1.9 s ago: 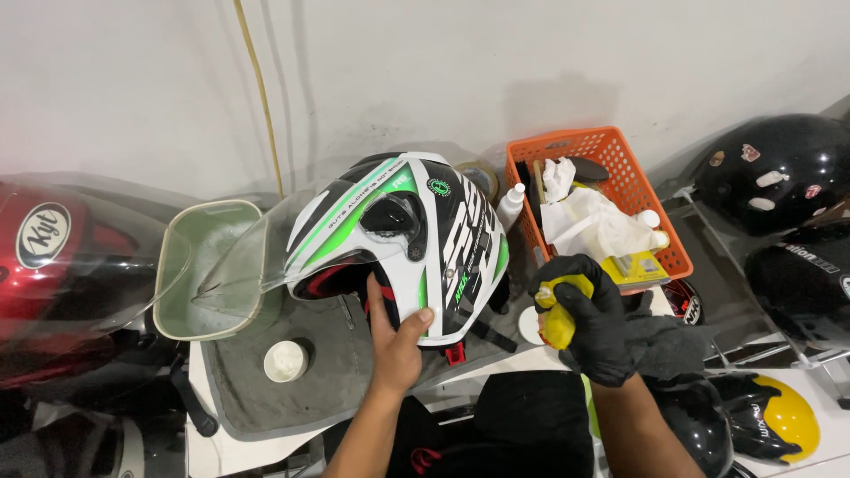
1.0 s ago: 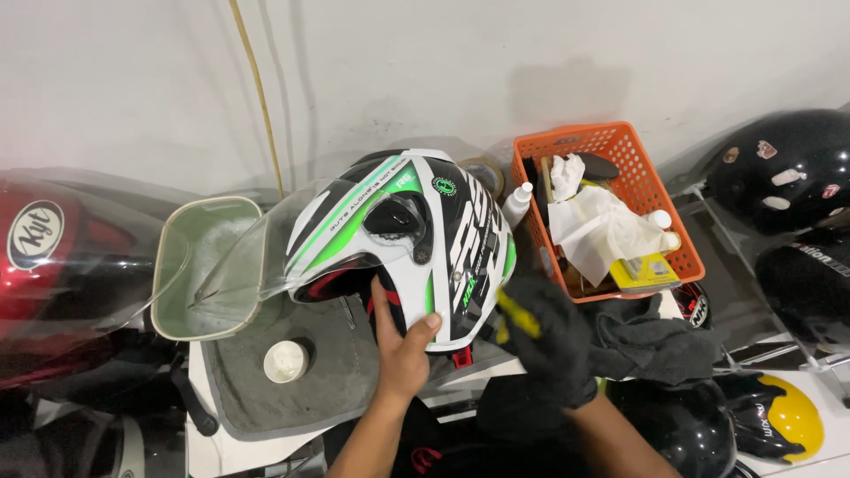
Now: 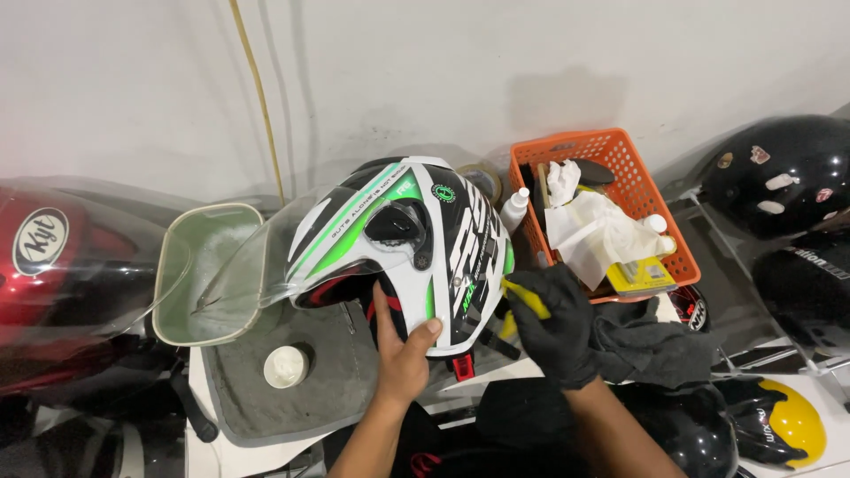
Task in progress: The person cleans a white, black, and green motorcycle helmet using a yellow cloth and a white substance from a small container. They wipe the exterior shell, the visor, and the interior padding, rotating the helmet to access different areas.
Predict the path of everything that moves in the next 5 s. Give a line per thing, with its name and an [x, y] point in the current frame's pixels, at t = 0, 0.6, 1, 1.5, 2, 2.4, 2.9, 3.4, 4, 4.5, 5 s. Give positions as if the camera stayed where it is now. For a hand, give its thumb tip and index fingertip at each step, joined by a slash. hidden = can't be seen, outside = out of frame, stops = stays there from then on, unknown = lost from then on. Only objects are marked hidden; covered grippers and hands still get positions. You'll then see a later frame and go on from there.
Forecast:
yellow cloth: [523, 304] [524, 301] [500, 344] [524, 298] [467, 328] [479, 322] [485, 316] [485, 323] [492, 333] [492, 325] [493, 321]
left hand: [431, 327]/[396, 269] [428, 329]/[391, 272] [429, 325]/[395, 268] [428, 328]/[393, 267] [430, 322]/[394, 267] [429, 323]/[395, 267] [434, 322]/[398, 266] [448, 317]/[402, 261] [426, 315]/[395, 260] stops
right hand: [512, 301]/[510, 277] [514, 302]/[513, 275] [492, 339]/[488, 316] [516, 298]/[515, 275] [444, 410]/[444, 340] [440, 432]/[443, 344] [467, 338]/[471, 287] [463, 349]/[476, 296] [499, 334]/[497, 305] [491, 336]/[490, 309] [489, 351]/[479, 339]

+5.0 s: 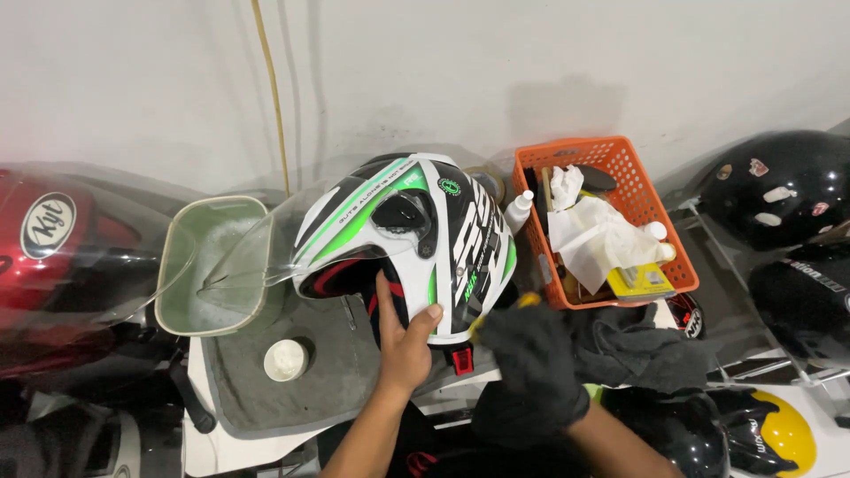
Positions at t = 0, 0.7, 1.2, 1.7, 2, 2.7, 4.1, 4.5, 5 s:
yellow cloth: [494, 316] [495, 335] [496, 356] [499, 354] [510, 338] [510, 336] [481, 355] [539, 340] [468, 289]
left hand: [430, 314]/[399, 259] [434, 314]/[404, 260] [437, 310]/[403, 258] [441, 311]/[408, 260] [443, 311]/[410, 260] [445, 308]/[412, 260] [454, 303]/[425, 258] [448, 306]/[424, 250] [424, 284]/[420, 245]
right hand: [490, 346]/[481, 333] [495, 343]/[485, 323] [496, 343]/[494, 316] [496, 337]/[496, 312] [511, 317]/[512, 296] [508, 319]/[508, 294] [478, 357]/[470, 329] [539, 325]/[537, 304] [448, 302]/[442, 276]

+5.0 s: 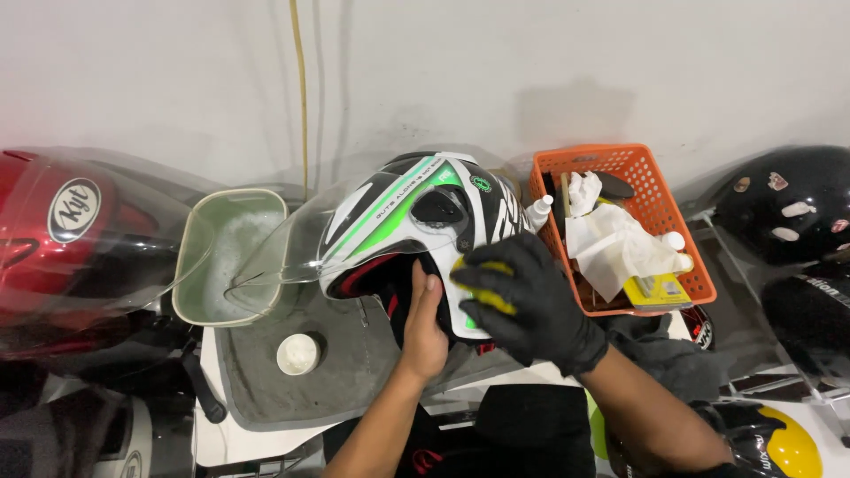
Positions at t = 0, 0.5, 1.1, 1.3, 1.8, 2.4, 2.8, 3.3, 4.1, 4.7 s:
white, black and green helmet: [432, 242] [439, 242] [449, 249] [449, 248] [455, 247] [461, 244] [467, 244] [455, 243] [414, 236] [414, 236]
yellow cloth: [483, 287] [479, 335] [504, 324] [493, 344] [508, 338] [514, 343] [518, 327] [520, 323] [483, 301] [510, 335]
left hand: [436, 280]/[433, 242] [451, 293]/[446, 252] [457, 296]/[447, 263] [458, 289]/[451, 253] [464, 282]/[470, 247] [458, 292]/[462, 263] [461, 293]/[472, 266] [458, 293]/[448, 250] [332, 383]/[295, 359] [329, 360]/[269, 349]
right hand: [462, 299]/[458, 273] [483, 352]/[473, 343] [484, 326]/[477, 312] [475, 359]/[469, 344] [493, 330]/[484, 297] [491, 333]/[484, 302] [495, 306]/[498, 277] [509, 293]/[509, 277] [478, 276]/[472, 254] [514, 318]/[506, 295]

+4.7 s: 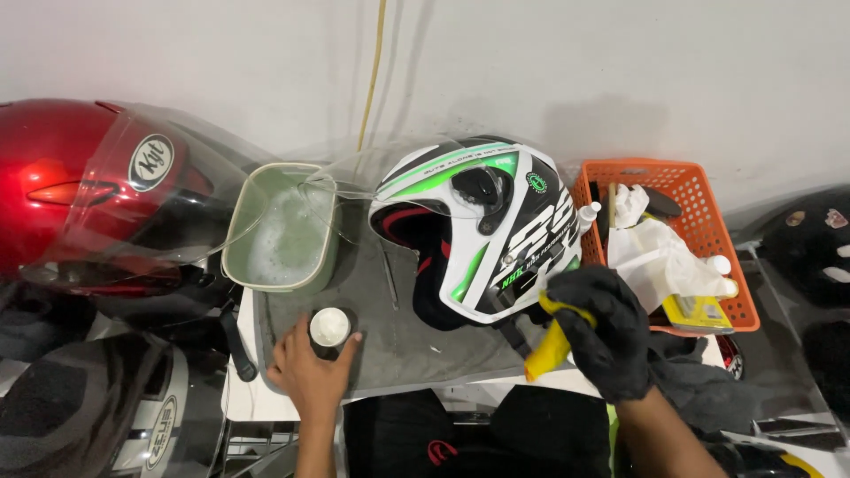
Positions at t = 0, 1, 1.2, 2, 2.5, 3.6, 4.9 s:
yellow cloth: [554, 335] [490, 372] [485, 364] [508, 397] [538, 404] [515, 285] [526, 311]
small white paste container: [329, 328] [450, 369] [448, 366] [440, 369] [437, 361] [324, 330] [324, 330]
left hand: [361, 337]/[306, 317] [463, 382]/[450, 334] [464, 392]/[453, 335] [454, 393]/[441, 337] [451, 388]/[438, 329] [518, 358]/[508, 302] [515, 368]/[520, 323]
right hand: [560, 319]/[556, 294] [497, 390]/[479, 359] [494, 384]/[472, 353] [508, 396]/[487, 365] [511, 379]/[499, 359] [487, 254]/[471, 239] [495, 280]/[479, 267]

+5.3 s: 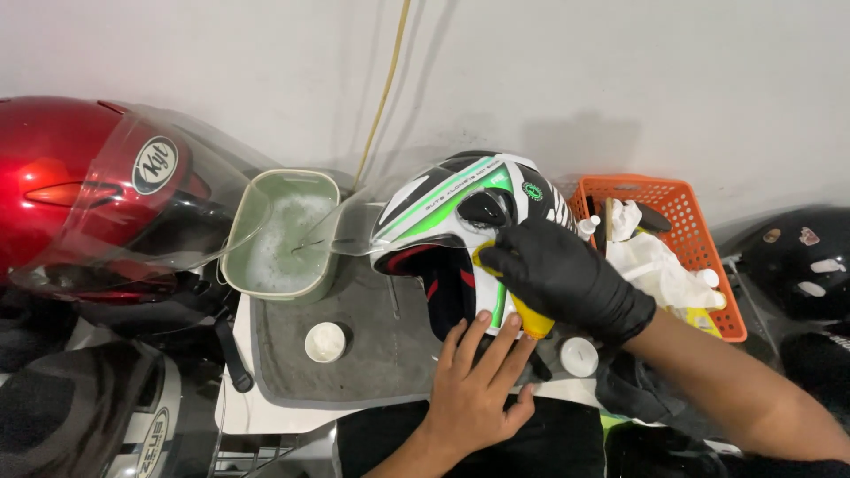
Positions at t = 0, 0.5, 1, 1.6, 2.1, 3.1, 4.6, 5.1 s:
yellow cloth: [521, 300] [519, 317] [521, 305] [519, 303] [535, 328] [538, 338] [519, 307] [556, 326]
left hand: [531, 386]/[533, 337] [530, 384]/[528, 347] [525, 381]/[530, 347] [524, 383]/[532, 339] [526, 384]/[531, 342] [523, 387]/[528, 345] [421, 273]/[445, 261] [498, 274]/[482, 289]
right hand: [499, 270]/[492, 254] [512, 308]/[491, 288] [502, 282]/[484, 263] [509, 285]/[479, 263] [526, 315]/[492, 305] [516, 315]/[481, 307] [546, 331]/[505, 320] [571, 344]/[541, 329]

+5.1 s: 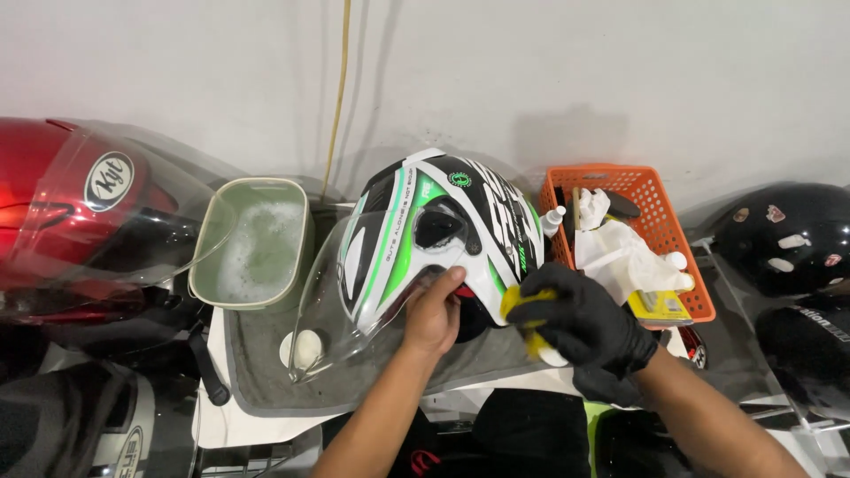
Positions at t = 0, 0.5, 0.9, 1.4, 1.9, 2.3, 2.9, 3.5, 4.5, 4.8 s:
white, black and green helmet: [441, 242] [451, 249] [448, 247] [449, 248] [463, 248] [479, 247] [469, 243] [446, 254] [451, 307] [437, 316]
yellow cloth: [529, 316] [516, 296] [531, 363] [511, 318] [516, 306] [547, 342] [519, 370] [503, 378] [653, 270] [552, 242]
left hand: [470, 267]/[455, 283] [466, 298]/[467, 279] [462, 292]/[462, 275] [461, 295]/[459, 273] [498, 296]/[485, 301] [518, 312]/[511, 305] [484, 303]/[485, 291] [452, 321]/[452, 285] [392, 398]/[411, 344] [375, 416]/[390, 356]
right hand: [543, 334]/[514, 320] [524, 327]/[496, 289] [541, 379]/[512, 356] [519, 349]/[495, 317] [525, 333]/[502, 315] [560, 369]/[538, 349] [525, 382]/[518, 367] [511, 389]/[497, 373] [645, 258]/[636, 233] [543, 237]/[542, 215]

